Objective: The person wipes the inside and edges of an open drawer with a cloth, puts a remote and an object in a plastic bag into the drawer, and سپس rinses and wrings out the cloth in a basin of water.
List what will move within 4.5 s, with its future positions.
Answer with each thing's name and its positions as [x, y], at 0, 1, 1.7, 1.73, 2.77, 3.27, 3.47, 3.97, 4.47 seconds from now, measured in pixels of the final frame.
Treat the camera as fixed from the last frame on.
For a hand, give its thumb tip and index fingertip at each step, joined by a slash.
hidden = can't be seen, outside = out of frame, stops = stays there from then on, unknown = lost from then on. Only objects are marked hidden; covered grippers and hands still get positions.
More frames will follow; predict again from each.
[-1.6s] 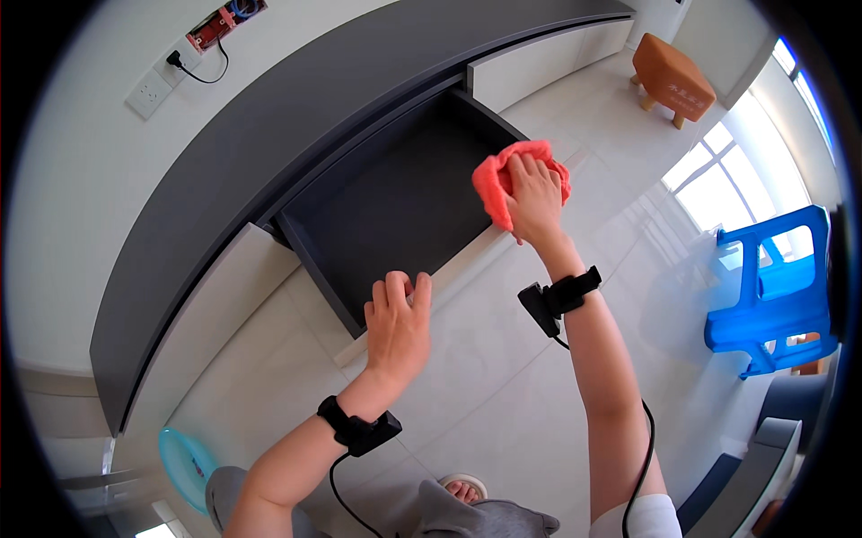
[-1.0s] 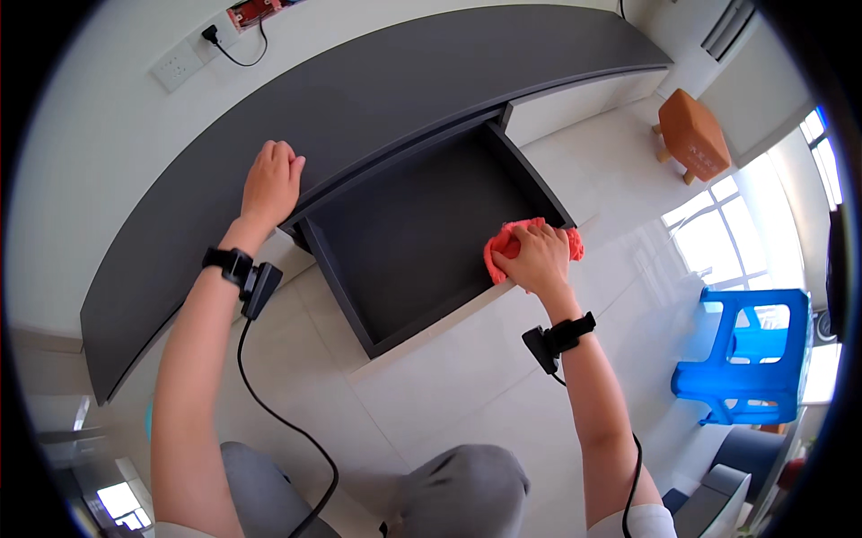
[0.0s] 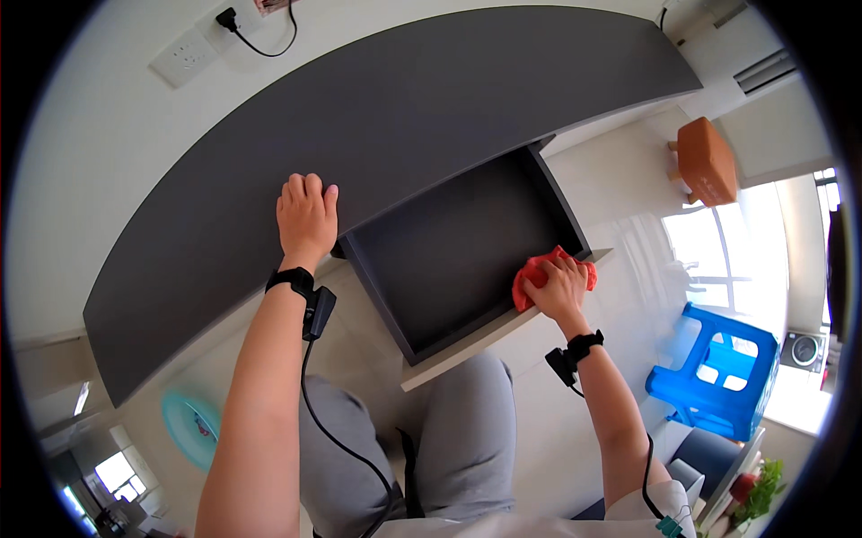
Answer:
red cloth: [551, 276] [531, 217] [470, 228] [469, 230] [500, 215] [411, 255] [408, 256] [407, 284] [416, 284]
left hand: [333, 186]/[317, 191] [345, 199]/[329, 193] stops
right hand: [528, 279]/[543, 268] [532, 202]/[546, 196] [456, 235]/[457, 212] [457, 238]/[458, 214] [476, 206]/[490, 189] [389, 264]/[379, 241] [386, 262]/[372, 247] [408, 284]/[394, 275] [404, 286]/[390, 275]

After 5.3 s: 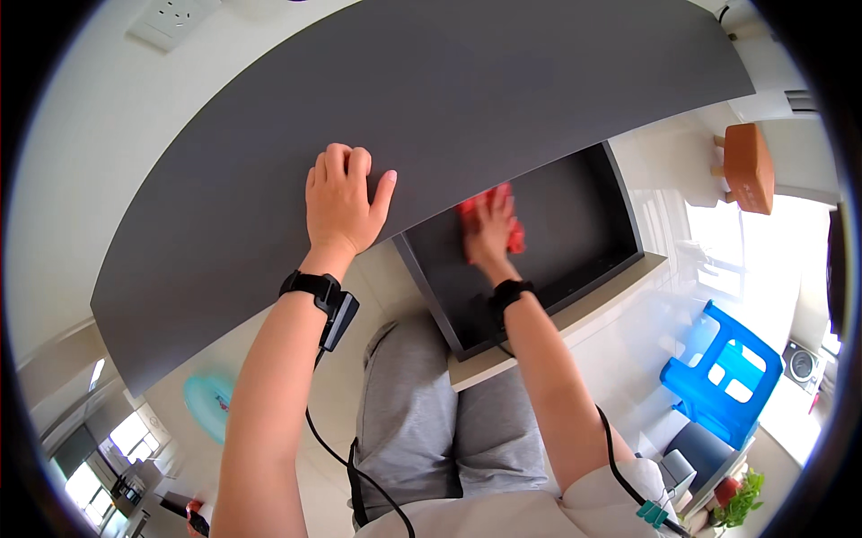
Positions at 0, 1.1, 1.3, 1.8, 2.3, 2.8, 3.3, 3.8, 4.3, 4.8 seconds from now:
red cloth: [492, 218] [582, 209] [560, 228] [539, 191] [577, 218] [588, 234] [579, 233] [585, 233] [539, 237] [540, 200]
right hand: [478, 221]/[487, 192] [569, 193]/[592, 192] [544, 209]/[570, 208] [516, 171]/[542, 153] [573, 200]/[598, 213] [583, 220]/[605, 243] [580, 218]/[598, 248] [583, 221]/[606, 245] [529, 214]/[561, 227] [501, 185]/[526, 162]

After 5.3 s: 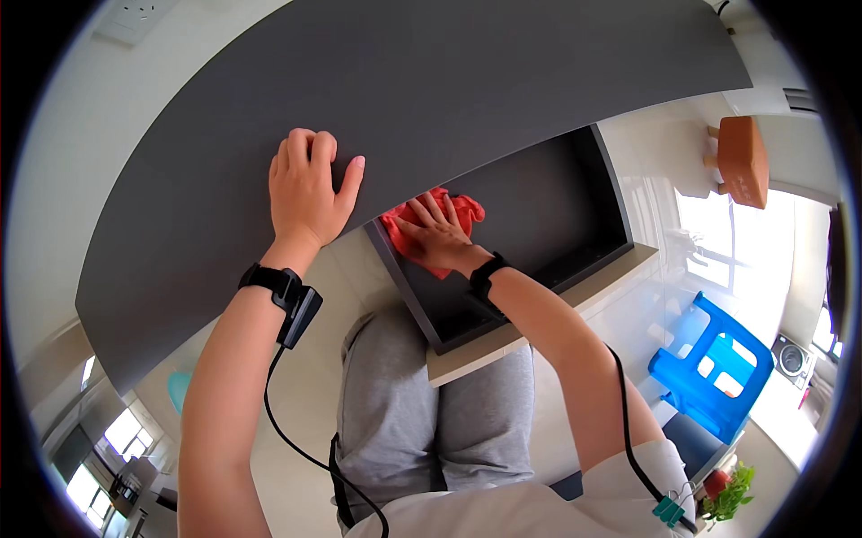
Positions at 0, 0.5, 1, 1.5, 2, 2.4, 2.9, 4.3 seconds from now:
red cloth: [431, 229] [453, 277] [502, 257] [522, 195] [439, 220] [548, 169] [433, 208] [461, 199]
right hand: [411, 252]/[396, 219] [473, 298]/[446, 305] [519, 280]/[504, 291] [505, 205]/[508, 173] [408, 214]/[432, 180] [520, 142]/[548, 128] [397, 210]/[414, 181] [442, 192]/[442, 171]

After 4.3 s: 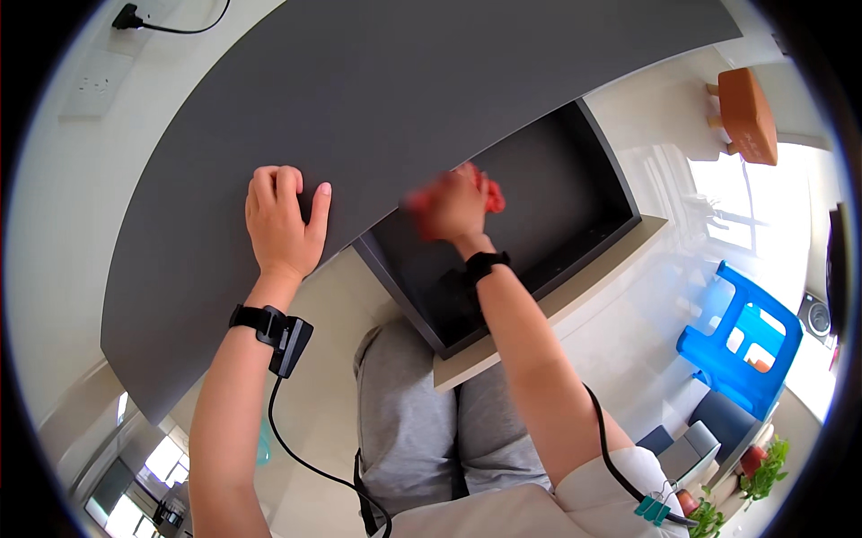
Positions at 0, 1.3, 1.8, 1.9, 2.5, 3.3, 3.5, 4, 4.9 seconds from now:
red cloth: [455, 200] [444, 255] [451, 275] [452, 276] [526, 237] [469, 270] [465, 274] [467, 277] [540, 186]
right hand: [434, 196]/[431, 174] [458, 283]/[426, 292] [464, 301]/[448, 319] [465, 304]/[450, 321] [549, 259]/[544, 272] [478, 295]/[472, 311] [475, 302]/[465, 319] [469, 310]/[459, 324] [538, 194]/[519, 162]

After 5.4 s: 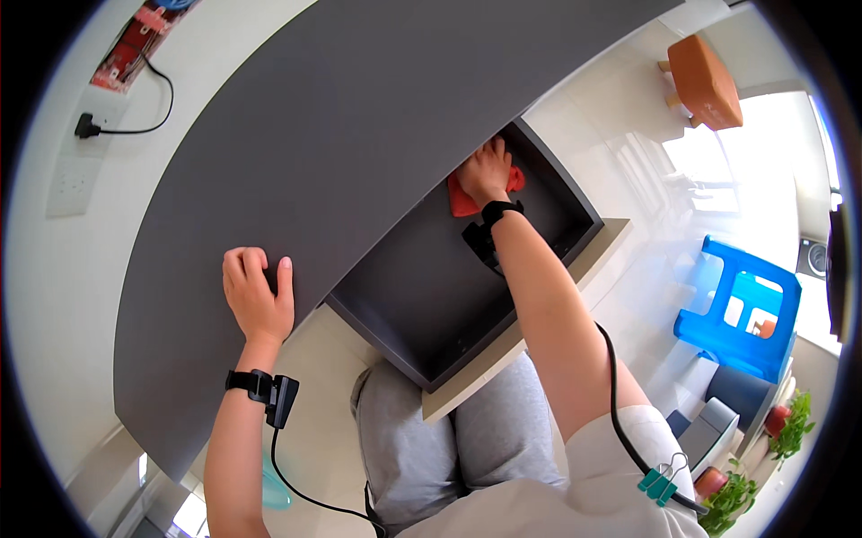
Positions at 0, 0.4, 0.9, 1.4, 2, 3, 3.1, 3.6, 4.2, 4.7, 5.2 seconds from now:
red cloth: [483, 180] [484, 177] [479, 177] [493, 202] [522, 226] [486, 231] [495, 212] [460, 221] [462, 223] [481, 252] [524, 213]
right hand: [465, 156]/[477, 127] [467, 150]/[483, 131] [464, 154]/[483, 131] [503, 195]/[525, 171] [530, 222]/[561, 212] [477, 220]/[497, 200] [473, 188]/[495, 166] [395, 218]/[419, 190] [416, 217]/[441, 180] [449, 227]/[491, 221] [499, 190]/[534, 184]

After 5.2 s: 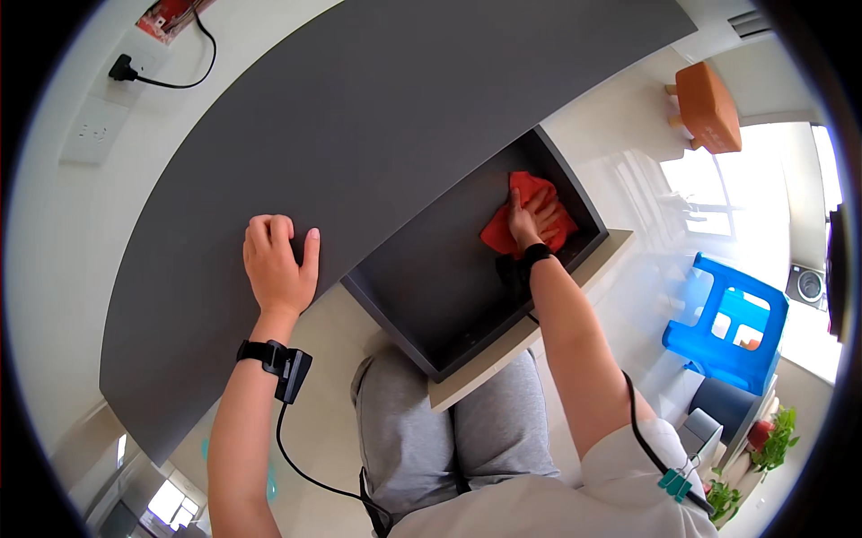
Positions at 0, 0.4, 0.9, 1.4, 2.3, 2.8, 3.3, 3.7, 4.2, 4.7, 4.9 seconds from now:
red cloth: [531, 215] [485, 256] [486, 217] [530, 129] [565, 205] [547, 153] [531, 157] [576, 220] [544, 271] [451, 354] [484, 344]
right hand: [510, 192]/[541, 189] [474, 232]/[507, 233] [491, 195]/[513, 182] [502, 133]/[527, 115] [562, 218]/[586, 207] [543, 180]/[540, 144] [540, 191]/[522, 164] [566, 244]/[567, 235] [544, 273]/[539, 270] [465, 366]/[456, 367] [497, 356]/[488, 354]

